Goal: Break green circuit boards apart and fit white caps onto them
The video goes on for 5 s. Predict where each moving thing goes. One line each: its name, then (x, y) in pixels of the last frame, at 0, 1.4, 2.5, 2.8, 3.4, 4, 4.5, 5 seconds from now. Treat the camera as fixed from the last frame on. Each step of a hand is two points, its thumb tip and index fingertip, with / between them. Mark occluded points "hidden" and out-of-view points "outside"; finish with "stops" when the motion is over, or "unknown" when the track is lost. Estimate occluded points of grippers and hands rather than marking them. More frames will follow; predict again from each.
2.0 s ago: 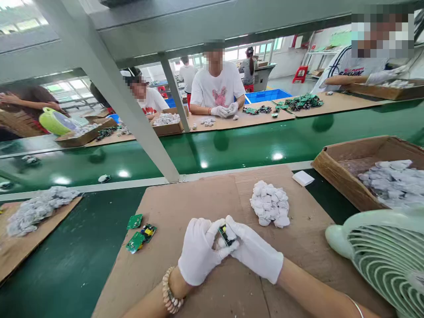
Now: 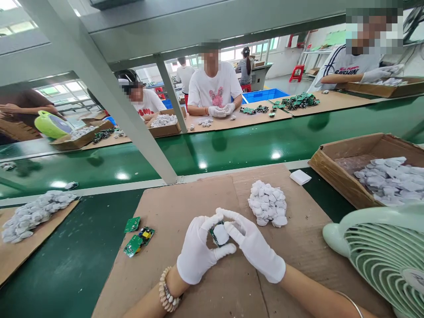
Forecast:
green circuit board: (217, 237) (216, 240) (217, 239) (219, 237) (221, 236) (217, 238) (214, 226) (216, 227)
white plastic cap: (221, 234) (221, 238) (222, 236) (226, 236) (227, 235) (223, 234) (217, 222) (218, 224)
left hand: (228, 240)/(221, 217) (229, 248)/(226, 227) (226, 236)/(222, 222) (228, 238)/(222, 218) (233, 244)/(229, 224) (230, 240)/(223, 225) (218, 225)/(214, 219) (221, 228)/(215, 222)
right hand: (224, 222)/(216, 209) (226, 233)/(214, 211) (224, 224)/(215, 208) (226, 219)/(213, 212) (227, 216)/(213, 213) (224, 220)/(212, 211) (213, 247)/(216, 210) (216, 236)/(213, 212)

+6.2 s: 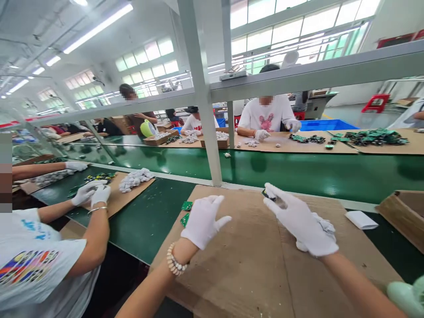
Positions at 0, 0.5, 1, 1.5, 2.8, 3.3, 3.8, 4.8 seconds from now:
green circuit board: hidden (281, 187) (212, 163) stops
green circuit board: (186, 219) (186, 219) (249, 219) (260, 216) (261, 220) (262, 221) (261, 218) (259, 221)
white plastic cap: hidden hidden hidden hidden (336, 226) (274, 220) (267, 227) (266, 226)
left hand: (228, 216)/(222, 196) (187, 226)/(185, 213) (250, 218)/(246, 204) (260, 211)/(263, 216) (262, 214)/(266, 226) (261, 214)/(267, 220) (266, 224)/(269, 223) (266, 225)/(265, 225)

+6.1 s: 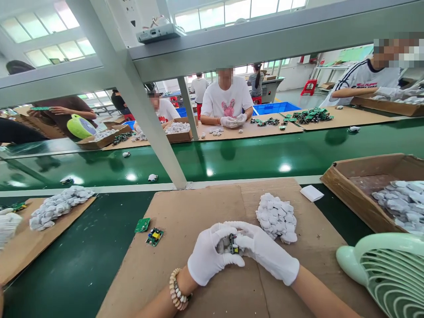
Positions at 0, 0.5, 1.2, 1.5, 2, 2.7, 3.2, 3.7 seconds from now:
white plastic cap: (239, 240) (237, 241) (241, 246) (234, 243) (238, 245) (242, 248) (241, 252) (238, 252)
left hand: (245, 266)/(240, 231) (240, 267)/(237, 228) (242, 270)/(241, 233) (232, 263)/(234, 233) (244, 277)/(241, 230) (242, 263)/(244, 232) (243, 270)/(244, 233) (237, 263)/(242, 234)
right hand: (233, 239)/(223, 226) (236, 237)/(223, 222) (236, 244)/(225, 234) (235, 248)/(223, 219) (232, 243)/(225, 224) (234, 244)/(228, 227) (234, 245)/(224, 217) (236, 243)/(222, 218)

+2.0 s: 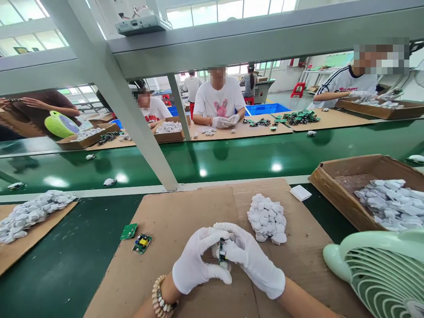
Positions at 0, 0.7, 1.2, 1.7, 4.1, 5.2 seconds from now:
green circuit board: (223, 252) (226, 255) (224, 255) (220, 253) (226, 254) (227, 261)
white plastic cap: (229, 250) (232, 254) (231, 258) (228, 258) (231, 250) (233, 261)
left hand: (234, 284)/(231, 235) (233, 269)/(235, 237) (233, 277)/(235, 237) (227, 270)/(233, 239) (237, 264)/(228, 240) (237, 297)/(237, 247)
right hand: (222, 249)/(216, 228) (224, 250)/(218, 232) (224, 251)/(215, 221) (226, 249)/(212, 223) (226, 236)/(212, 220) (255, 215)/(226, 204)

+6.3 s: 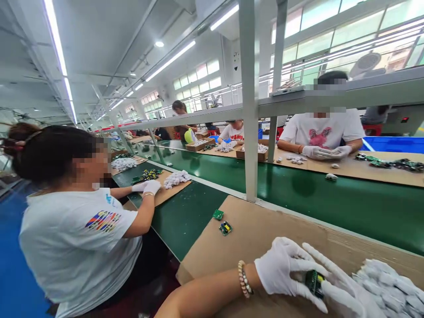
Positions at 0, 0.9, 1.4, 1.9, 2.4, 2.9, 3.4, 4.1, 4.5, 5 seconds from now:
green circuit board: (314, 283) (308, 276) (315, 277) (313, 275) (318, 284) (319, 283) (316, 280) (321, 276) (322, 274) (317, 274)
white plastic cap: (326, 287) (318, 279) (324, 280) (321, 278) (325, 288) (327, 287) (324, 284) (329, 277) (329, 274) (321, 274)
left hand: outside/(324, 275) (325, 314)/(318, 264) (329, 310)/(324, 263) (331, 317)/(320, 263) (333, 316)/(328, 271) (333, 312)/(330, 271) (333, 308)/(327, 268) (329, 290)/(324, 259) stops

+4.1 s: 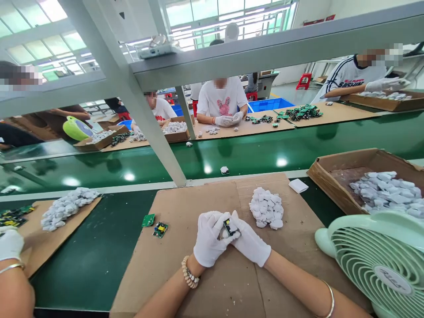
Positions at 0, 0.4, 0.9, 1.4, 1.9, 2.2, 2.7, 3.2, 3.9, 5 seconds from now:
left hand: (235, 231)/(229, 213) (236, 228)/(229, 214) (235, 230)/(230, 214) (237, 242)/(232, 218) (234, 231)/(229, 214) (236, 235)/(231, 218) (235, 232)/(229, 217) (238, 236)/(229, 218) (232, 229)/(227, 218) (235, 232)/(231, 220)
right hand: (232, 209)/(225, 224) (234, 214)/(220, 209) (229, 220)/(221, 205) (235, 232)/(222, 209) (231, 225)/(222, 206) (231, 215)/(220, 209) (230, 217)/(217, 210) (228, 220)/(217, 211) (232, 214)/(215, 209) (228, 225)/(216, 211)

